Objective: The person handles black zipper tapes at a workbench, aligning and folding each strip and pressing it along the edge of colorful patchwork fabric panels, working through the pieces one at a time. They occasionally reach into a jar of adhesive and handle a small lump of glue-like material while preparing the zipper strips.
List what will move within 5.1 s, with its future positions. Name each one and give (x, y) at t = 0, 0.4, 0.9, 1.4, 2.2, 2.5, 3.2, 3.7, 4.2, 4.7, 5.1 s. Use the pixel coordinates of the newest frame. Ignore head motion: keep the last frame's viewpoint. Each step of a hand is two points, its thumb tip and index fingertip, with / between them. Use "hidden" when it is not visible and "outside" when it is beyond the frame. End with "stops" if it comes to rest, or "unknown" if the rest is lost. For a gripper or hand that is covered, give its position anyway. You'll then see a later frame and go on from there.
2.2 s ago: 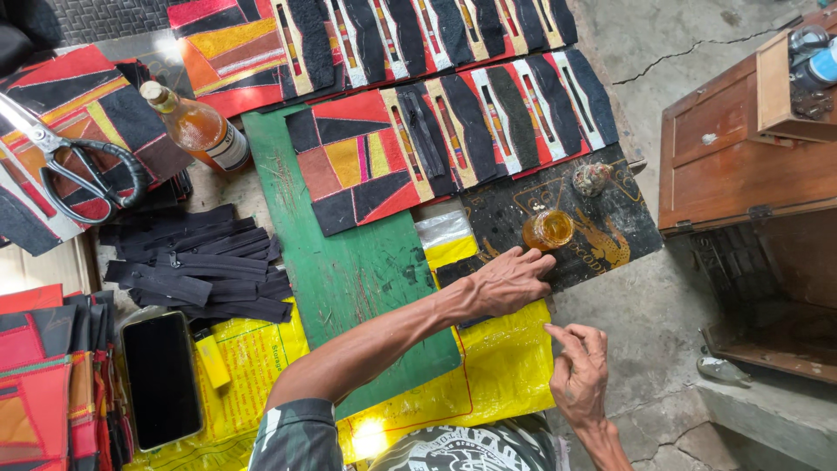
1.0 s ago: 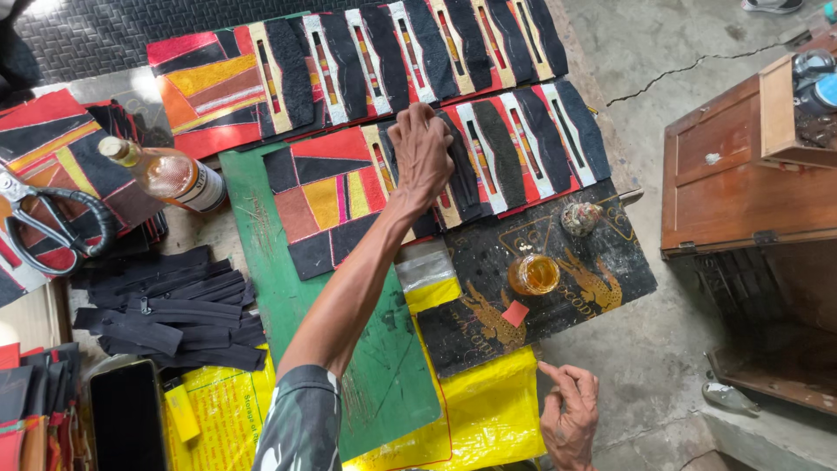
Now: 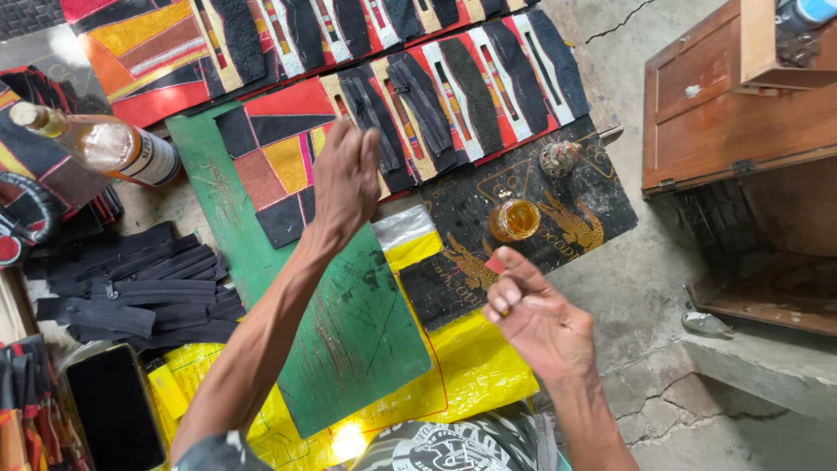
glue-encrusted lump: (558, 158) (566, 159) (477, 277) (438, 278) (427, 270) (428, 260) (437, 256) (432, 254) (430, 253) (435, 251) (437, 258)
left hand: (373, 137)/(362, 159) (393, 242)/(393, 207) (467, 277)/(482, 241) (426, 282)/(426, 257) (426, 297)/(420, 247) (422, 281)/(412, 241) (415, 261)/(427, 237) (422, 258)/(427, 243) (429, 250)/(430, 241) (441, 258)/(432, 243) (452, 273)/(431, 258)
right hand: (539, 298)/(511, 248) (565, 169)/(612, 108) (507, 287)/(533, 191) (442, 302)/(452, 255) (431, 303)/(441, 246) (435, 291)/(453, 251) (443, 308)/(449, 280) (457, 289)/(463, 249) (459, 284)/(451, 273) (473, 269)/(470, 259) (469, 265)/(462, 259)

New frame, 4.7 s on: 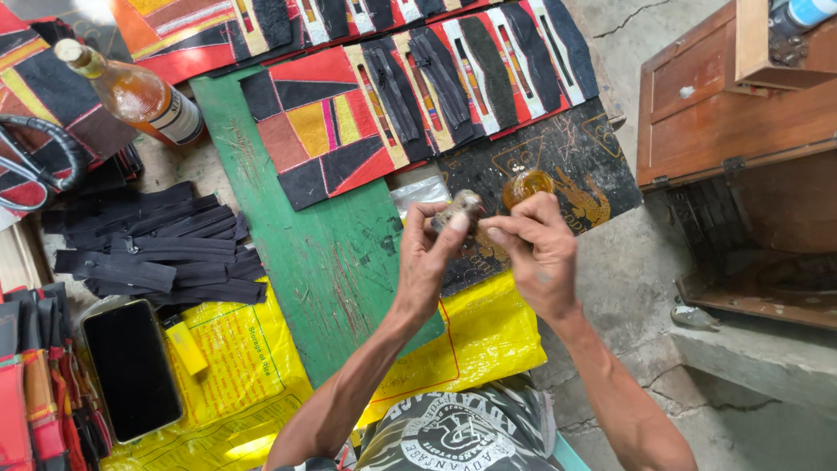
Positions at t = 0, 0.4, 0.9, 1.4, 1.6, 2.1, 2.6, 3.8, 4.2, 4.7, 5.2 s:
glue-encrusted lump: (455, 215) (457, 220) (461, 230) (465, 248) (463, 246) (457, 241) (452, 239) (447, 244) (480, 263) (582, 173) (567, 173)
left hand: (462, 220)/(451, 209) (472, 235)/(449, 223) (455, 224)/(456, 228) (448, 221)/(484, 234) (447, 220)/(484, 237) (441, 217)/(474, 238) (434, 211)/(474, 242) (421, 208)/(456, 213) (426, 261)/(453, 224) (181, 278)/(148, 250) (176, 278)/(185, 264)
right hand: (493, 231)/(490, 220) (488, 229)/(482, 222) (487, 244)/(484, 234) (489, 250)/(493, 238) (486, 247)/(491, 239) (483, 256)/(483, 243) (480, 242)/(481, 239) (469, 303)/(508, 229) (501, 295)/(557, 211) (581, 190)/(631, 147) (610, 218)/(632, 190)

